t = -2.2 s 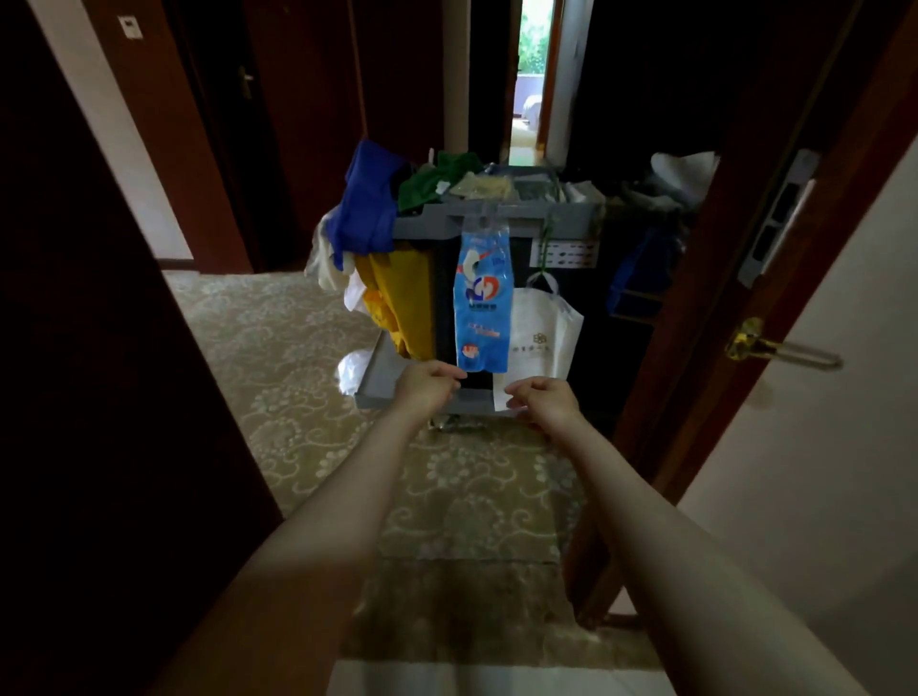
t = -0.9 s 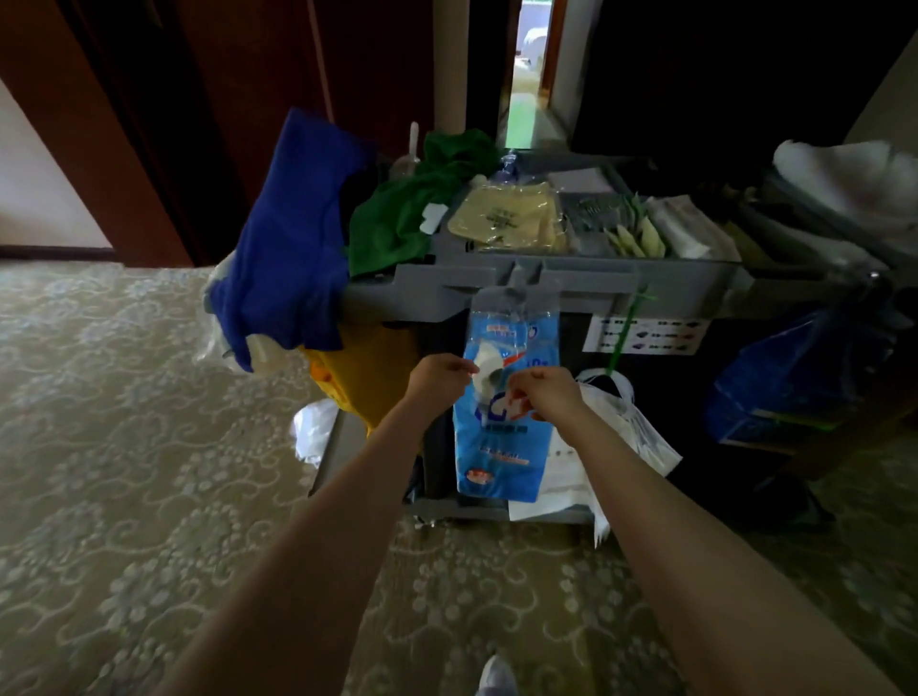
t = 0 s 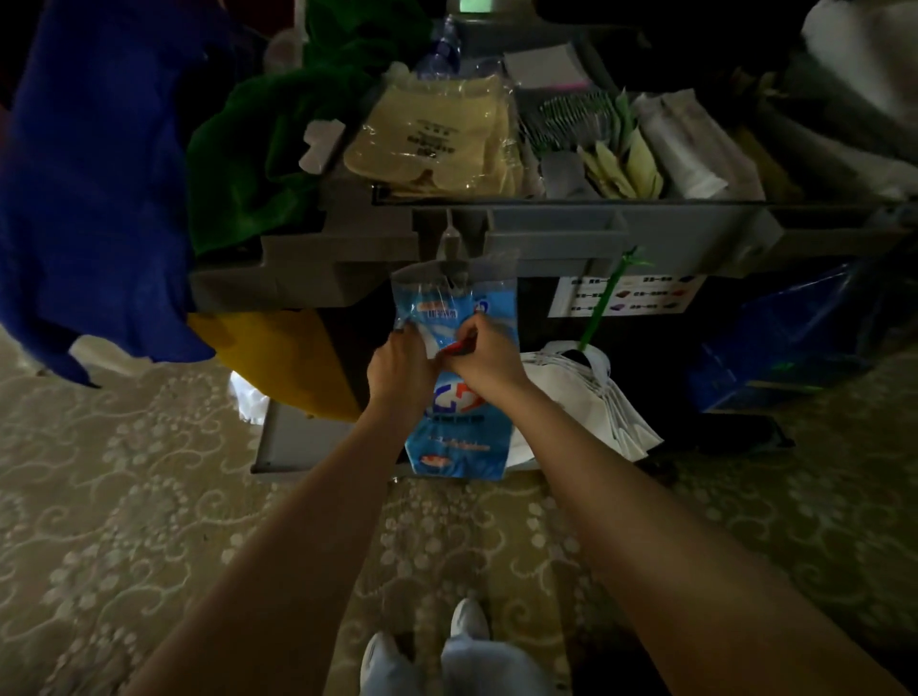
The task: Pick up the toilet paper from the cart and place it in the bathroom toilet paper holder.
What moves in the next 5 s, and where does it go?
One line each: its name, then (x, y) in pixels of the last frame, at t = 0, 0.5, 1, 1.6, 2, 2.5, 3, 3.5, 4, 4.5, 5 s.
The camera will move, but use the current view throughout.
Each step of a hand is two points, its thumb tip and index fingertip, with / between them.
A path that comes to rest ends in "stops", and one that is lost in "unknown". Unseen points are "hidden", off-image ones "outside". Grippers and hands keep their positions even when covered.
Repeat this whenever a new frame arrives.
white toilet paper roll: (433, 349) (411, 354) (428, 362) (432, 365) (429, 371) (430, 378) (433, 388) (429, 382) (415, 380) (555, 499) outside
blue plastic toilet paper pack: (459, 376) (440, 397) (459, 389) (461, 392) (460, 392) (466, 399) (449, 392) (456, 378) (444, 379) stops
left hand: (442, 349)/(418, 334) (413, 354)/(396, 333) (427, 351)/(424, 330) (422, 364)/(421, 336) (424, 373)/(422, 347) (436, 379)/(426, 364) (437, 352)/(436, 347) (417, 381)/(419, 336) (377, 398)/(379, 372) (523, 486)/(513, 468) outside
right hand: (438, 352)/(454, 337) (426, 376)/(449, 320) (430, 379)/(462, 322) (422, 377)/(466, 316) (422, 383)/(456, 315) (438, 423)/(437, 373) (435, 374)/(435, 340) (434, 397)/(426, 330) (437, 386)/(443, 381) (594, 481)/(587, 482) outside

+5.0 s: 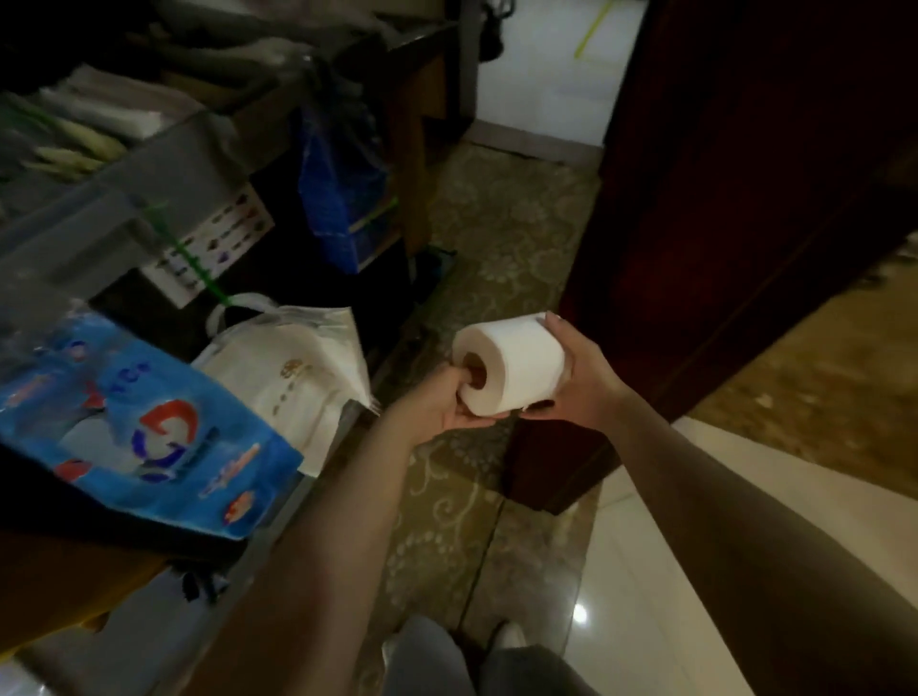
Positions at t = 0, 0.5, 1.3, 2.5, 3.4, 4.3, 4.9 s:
white toilet paper roll: (509, 364) (664, 413) outside outside hidden hidden hidden
left hand: (479, 385)/(477, 358) (616, 391)/(618, 414) outside unknown
right hand: (537, 316)/(520, 328) (725, 389)/(668, 412) outside unknown

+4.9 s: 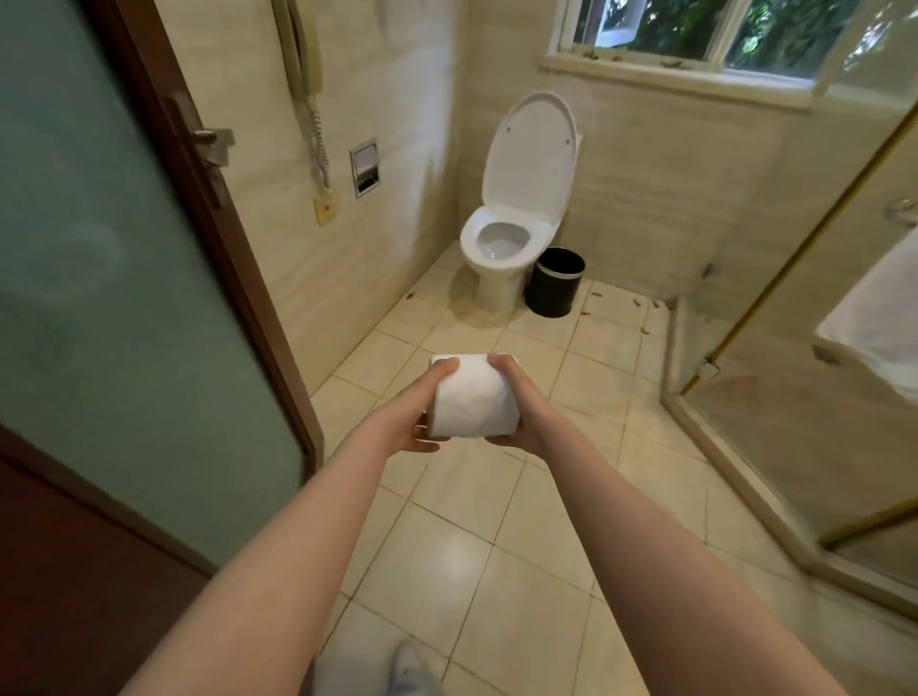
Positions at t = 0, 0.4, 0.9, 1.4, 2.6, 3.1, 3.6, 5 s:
white toilet paper roll: (473, 396) (451, 279) (511, 215) (490, 188) (441, 120) (405, 160) (389, 202) (398, 193)
left hand: (455, 358)/(457, 391) (437, 248)/(437, 282) (498, 192)/(500, 219) (478, 171)/(480, 192) (431, 102)/(435, 116) (397, 145)/(398, 162) (380, 196)/(381, 203) (397, 183)/(379, 182)
right hand: (487, 356)/(481, 381) (464, 248)/(458, 266) (515, 190)/(513, 208) (494, 169)/(493, 178) (438, 106)/(437, 120) (404, 147)/(403, 156) (384, 187)/(384, 189) (396, 170)/(396, 172)

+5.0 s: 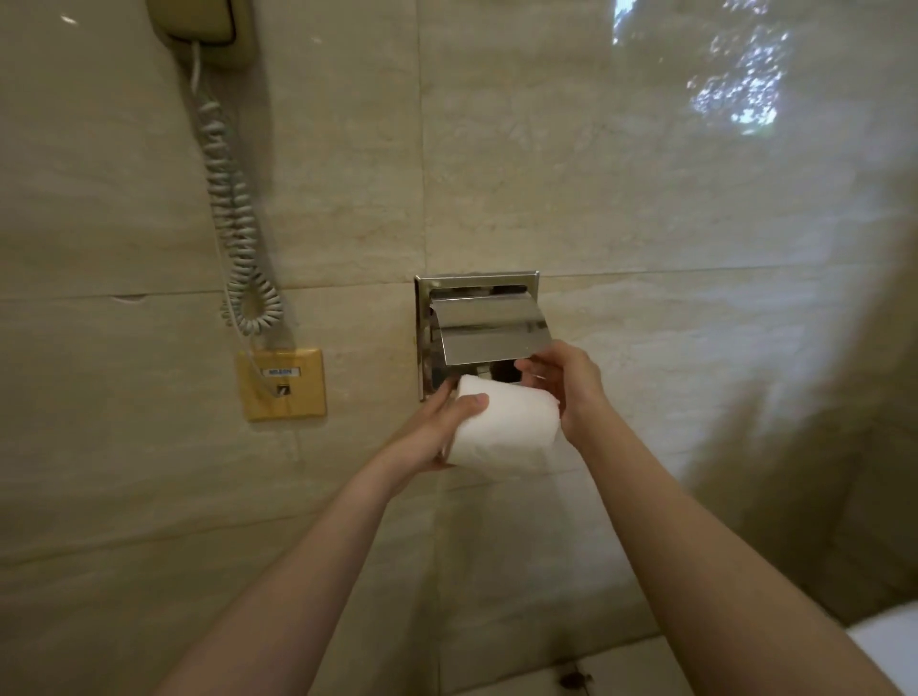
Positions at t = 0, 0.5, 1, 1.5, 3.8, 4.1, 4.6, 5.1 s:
white toilet paper roll: (503, 423) (509, 356) (505, 337) (498, 338) (471, 361) (474, 365) (501, 357) (491, 366)
chrome toilet paper holder flap: (491, 329) (497, 293) (495, 283) (494, 285) (505, 324) (501, 326) (500, 322) (494, 328)
left hand: (489, 390)/(469, 372) (482, 318)/(485, 315) (497, 292)/(493, 299) (492, 296)/(494, 349) (456, 330)/(455, 319) (483, 370)/(470, 314) (465, 361)/(445, 300) (445, 369)/(462, 342)
right hand: (534, 357)/(529, 360) (523, 323)/(510, 299) (476, 378)/(512, 299) (490, 410)/(503, 314) (462, 367)/(468, 350) (464, 372)/(457, 369) (514, 367)/(512, 312) (535, 375)/(521, 349)

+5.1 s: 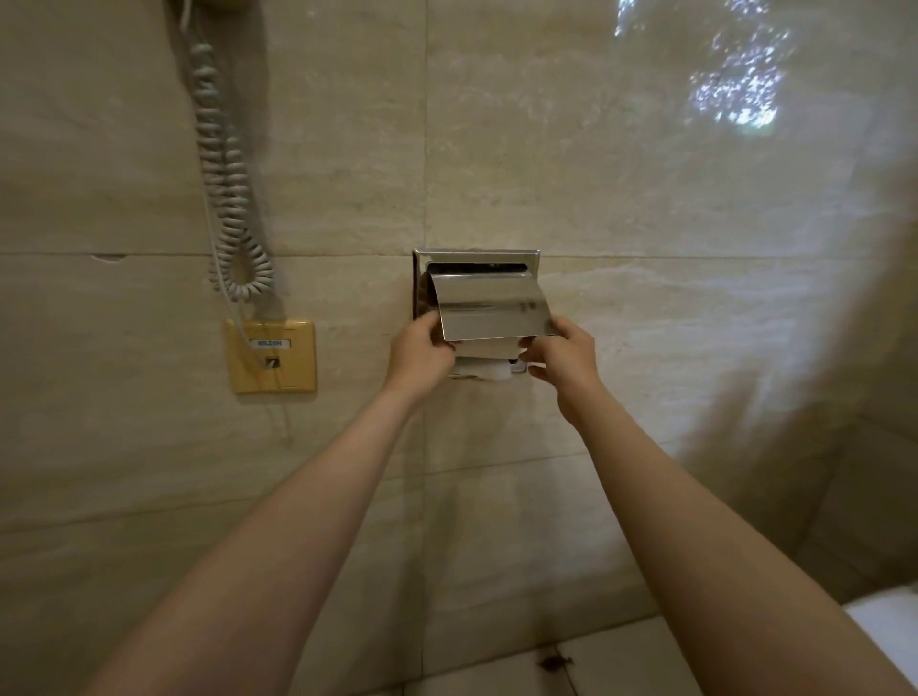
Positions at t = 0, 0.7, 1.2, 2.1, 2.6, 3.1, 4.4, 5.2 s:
white toilet paper roll: (488, 346) (482, 368) (476, 373) (461, 369) (464, 371) (464, 371) (467, 371) (484, 322)
chrome toilet paper holder flap: (492, 307) (481, 316) (481, 319) (482, 317) (482, 317) (482, 317) (486, 318) (500, 286)
left hand: (441, 346)/(460, 320) (446, 367)/(453, 376) (444, 364)/(448, 340) (438, 369)/(445, 355) (447, 369)/(446, 379) (445, 363)/(450, 379) (447, 366)/(457, 369) (470, 332)/(469, 349)
right hand: (533, 356)/(520, 328) (514, 374)/(509, 365) (514, 367)/(507, 351) (485, 427)/(476, 407) (491, 389)/(486, 395) (504, 410)/(491, 404) (471, 360)/(478, 369) (509, 329)/(505, 330)

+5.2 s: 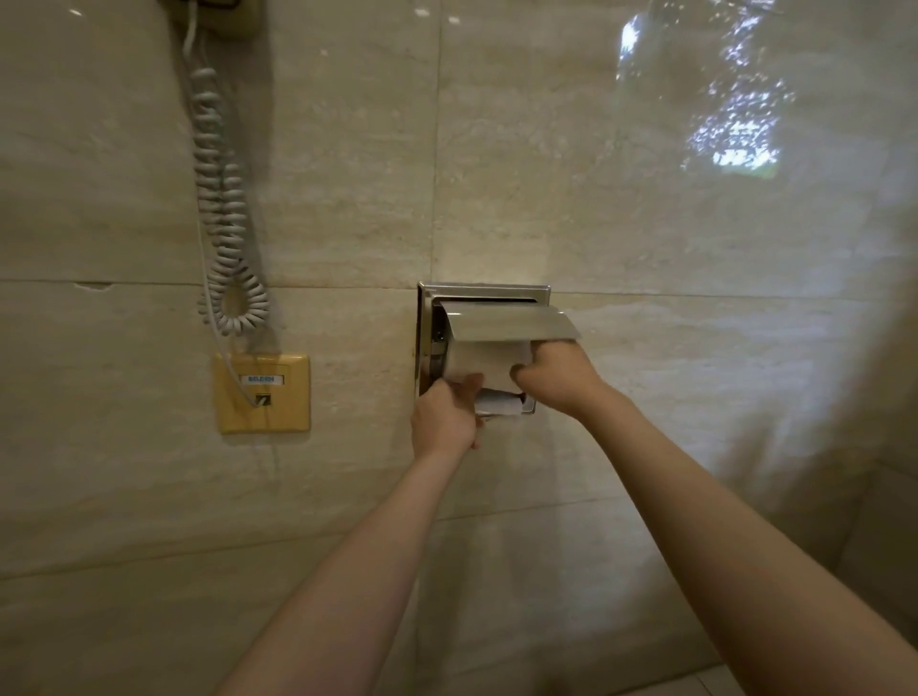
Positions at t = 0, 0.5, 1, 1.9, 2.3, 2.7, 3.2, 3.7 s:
white toilet paper roll: (491, 359) (474, 363) (458, 367) (470, 372) (482, 384) (483, 408) (483, 416) (483, 416)
chrome toilet paper holder flap: (509, 321) (501, 346) (508, 343) (509, 338) (503, 344) (489, 353) stops
left hand: (476, 370)/(474, 387) (455, 393)/(447, 380) (447, 399)/(434, 376) (434, 443)/(447, 418) (478, 462)/(476, 469) (457, 480)/(445, 490) (451, 372)/(433, 372) (449, 357)/(424, 360)
right hand: (518, 368)/(513, 369) (459, 363)/(462, 351) (454, 389)/(457, 374) (471, 390)/(471, 393) (501, 385)/(502, 358) (539, 430)/(522, 410) (543, 385)/(537, 383) (540, 381)/(538, 393)

